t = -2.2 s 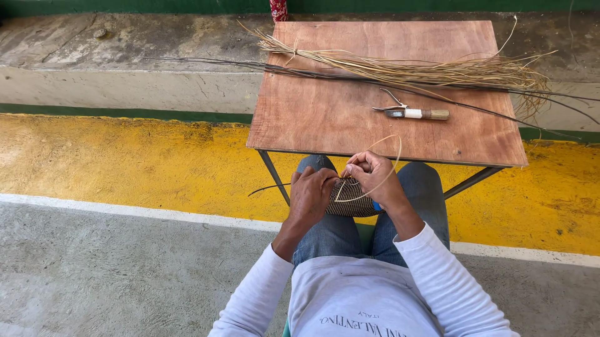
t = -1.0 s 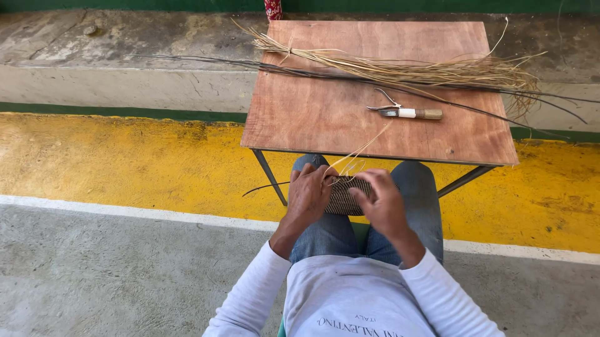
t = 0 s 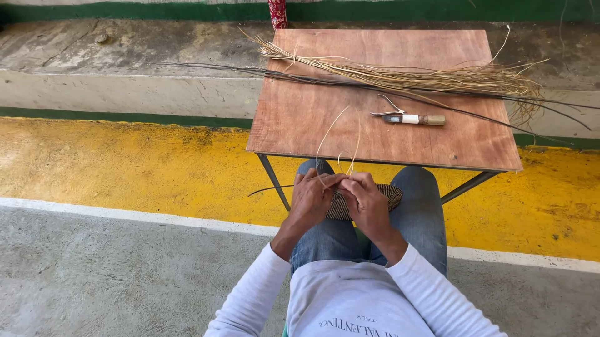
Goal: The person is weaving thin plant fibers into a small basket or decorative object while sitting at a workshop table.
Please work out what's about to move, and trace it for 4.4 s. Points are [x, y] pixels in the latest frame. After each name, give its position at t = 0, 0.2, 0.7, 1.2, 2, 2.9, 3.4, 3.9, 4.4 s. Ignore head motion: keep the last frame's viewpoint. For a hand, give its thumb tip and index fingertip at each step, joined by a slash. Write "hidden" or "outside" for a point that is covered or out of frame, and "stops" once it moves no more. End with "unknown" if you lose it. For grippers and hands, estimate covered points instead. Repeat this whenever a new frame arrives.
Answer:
single pale fiber strand: [345, 112] [360, 157] [378, 171] [480, 145] [496, 170] [429, 102] [466, 96] [365, 140] [383, 118]
left hand: [334, 188]/[345, 176] [335, 187]/[345, 178] [331, 183]/[343, 175] [339, 178]/[349, 159] [341, 181]/[342, 178] [337, 181]/[361, 167] [341, 171]/[346, 163] [339, 171]/[337, 171] [341, 174]/[339, 173]
right hand: [341, 192]/[341, 184] [351, 191]/[349, 189] [373, 196]/[370, 192] [356, 186]/[357, 176] [356, 189]/[360, 179] [362, 158]/[360, 155] [351, 177]/[355, 171] [355, 186]/[358, 178] [347, 185]/[351, 177]

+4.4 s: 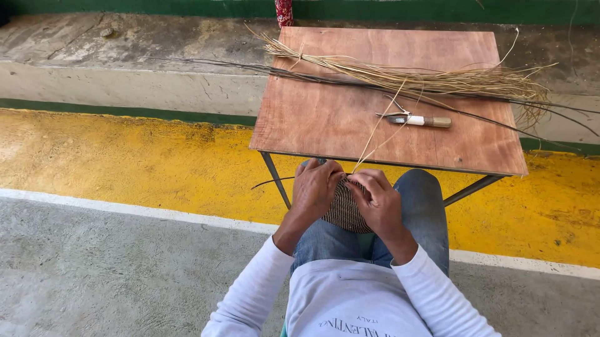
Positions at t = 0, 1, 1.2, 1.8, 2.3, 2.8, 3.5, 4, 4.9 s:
blue-handled weaving tool: hidden [505, 255] [516, 247] [550, 222] [580, 199] [406, 215] [392, 193] [388, 201] [381, 212]
single pale fiber strand: [386, 117] [446, 229] [376, 203] [402, 207] [466, 175] [439, 198] [438, 180] [344, 221] [436, 185]
left hand: [343, 172]/[341, 172] [336, 172]/[332, 172] [335, 172]/[333, 172] [336, 181]/[339, 173] [336, 174]/[335, 174] [350, 186]/[348, 183] [346, 192]/[350, 181] [345, 193]/[349, 184] [346, 193]/[346, 188]
right hand: [348, 183]/[353, 176] [454, 240]/[455, 233] [459, 230]/[461, 218] [351, 191]/[353, 179] [558, 145]/[546, 138] [415, 170]/[408, 162] [396, 147]/[395, 145] [360, 177]/[359, 173] [356, 183]/[355, 184]

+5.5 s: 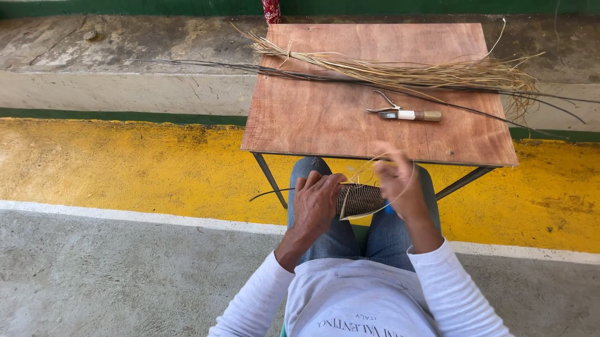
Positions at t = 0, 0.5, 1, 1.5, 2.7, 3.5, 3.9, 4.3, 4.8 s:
blue-handled weaving tool: [389, 208] hidden hidden hidden hidden [397, 197] hidden hidden hidden
single pale fiber strand: [403, 178] [422, 157] [397, 144] [398, 149] [383, 144] [425, 85] [420, 74] [405, 105] [396, 107]
left hand: [343, 186]/[344, 183] [345, 187]/[347, 183] [341, 190]/[357, 176] [343, 191]/[355, 175] [352, 171]/[351, 168] [343, 175]/[369, 160] [344, 166]/[354, 157] [343, 165]/[339, 164] [345, 168]/[340, 167]
right hand: [370, 173]/[365, 166] [360, 175]/[363, 173] [360, 175]/[362, 168] [351, 195]/[347, 191] [363, 171]/[366, 168] [368, 156]/[366, 156] [358, 170]/[363, 162] [356, 177]/[361, 173] [351, 172]/[354, 166]

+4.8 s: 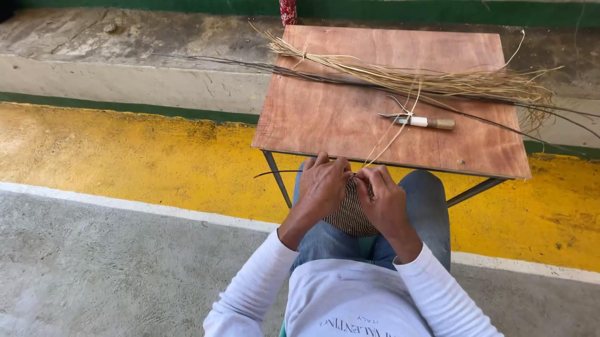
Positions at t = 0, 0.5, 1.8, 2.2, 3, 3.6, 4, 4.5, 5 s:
small dark striped woven basket: [351, 204] [352, 206] [359, 212] [360, 212] [358, 207] [364, 211] [353, 208] [355, 211] [349, 211]
blue-handled weaving tool: hidden hidden [394, 222] [394, 223] [395, 218] [396, 214] [396, 221] [394, 235] hidden
single pale fiber strand: [405, 117] [405, 114] [401, 249] [430, 246] [421, 205] [424, 163] [398, 184] [407, 170] [378, 139]
left hand: [351, 174]/[346, 174] [354, 174]/[350, 173] [353, 191]/[355, 182] [353, 193]/[355, 186] [352, 188]/[351, 186] [354, 191]/[363, 183] [350, 186]/[361, 177] [343, 183]/[354, 176] [345, 185]/[353, 176]
right hand: [357, 179]/[360, 174] [361, 189]/[365, 179] [369, 176]/[371, 173] [370, 180]/[370, 176] [384, 185]/[386, 177] [366, 173]/[366, 173] [369, 187]/[368, 177] [394, 210]/[388, 203] [353, 189]/[359, 180]

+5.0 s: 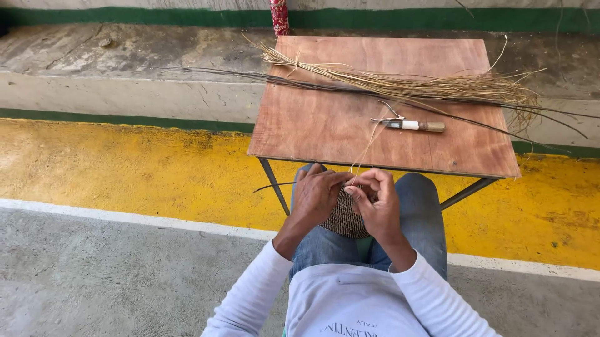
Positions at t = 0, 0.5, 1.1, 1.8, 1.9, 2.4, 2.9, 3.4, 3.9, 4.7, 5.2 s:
small dark striped woven basket: [347, 209] [349, 208] [357, 207] [341, 221] [341, 222] [341, 217] [345, 209] [349, 204] [350, 206] [359, 198] [364, 199]
single pale fiber strand: [373, 138] [377, 136] [418, 123] [512, 208] [498, 231] [472, 208] [501, 227] [499, 172] [518, 169] [482, 103] [411, 103]
left hand: [342, 183]/[350, 174] [344, 189]/[353, 178] [344, 189]/[351, 169] [337, 233]/[316, 227] [338, 231]/[318, 222] [348, 225]/[327, 216] [346, 213]/[329, 207] [336, 199]/[329, 187] [332, 195]/[319, 190] [358, 162]/[358, 162] [359, 171]/[370, 163]
right hand: [350, 187]/[355, 178] [353, 185]/[352, 181] [378, 186]/[376, 178] [362, 230]/[366, 222] [361, 230]/[365, 222] [357, 228]/[360, 219] [357, 216]/[361, 210] [362, 204]/[366, 198] [368, 202]/[373, 197] [367, 175]/[375, 163] [375, 156]/[377, 155]

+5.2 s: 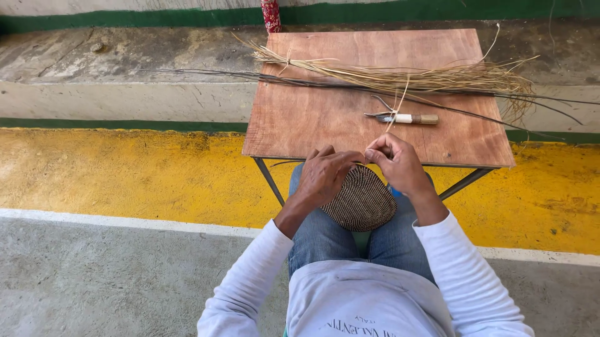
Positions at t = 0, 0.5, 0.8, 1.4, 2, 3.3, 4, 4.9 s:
small dark striped woven basket: [357, 197] [350, 195] [350, 199] [346, 201] [345, 202] [352, 207] stops
blue-handled weaving tool: [396, 192] hidden hidden hidden [397, 227] [386, 203] [390, 212] [389, 214]
single pale fiber strand: [401, 98] [412, 89] [412, 94] [393, 92] [382, 214] [382, 178] [364, 188] [374, 168]
left hand: [352, 169]/[362, 161] [342, 167]/[359, 156] [349, 165]/[360, 156] [346, 164]/[354, 155] [337, 162]/[344, 158] [350, 184]/[349, 176] [352, 186]/[353, 177] [349, 184]/[347, 182]
right hand: [367, 153]/[369, 152] [362, 169]/[367, 161] [359, 167]/[364, 162] [354, 170]/[356, 163] [416, 200]/[419, 188] [369, 156]/[371, 155] [365, 173]/[366, 169] [358, 176]/[358, 159]

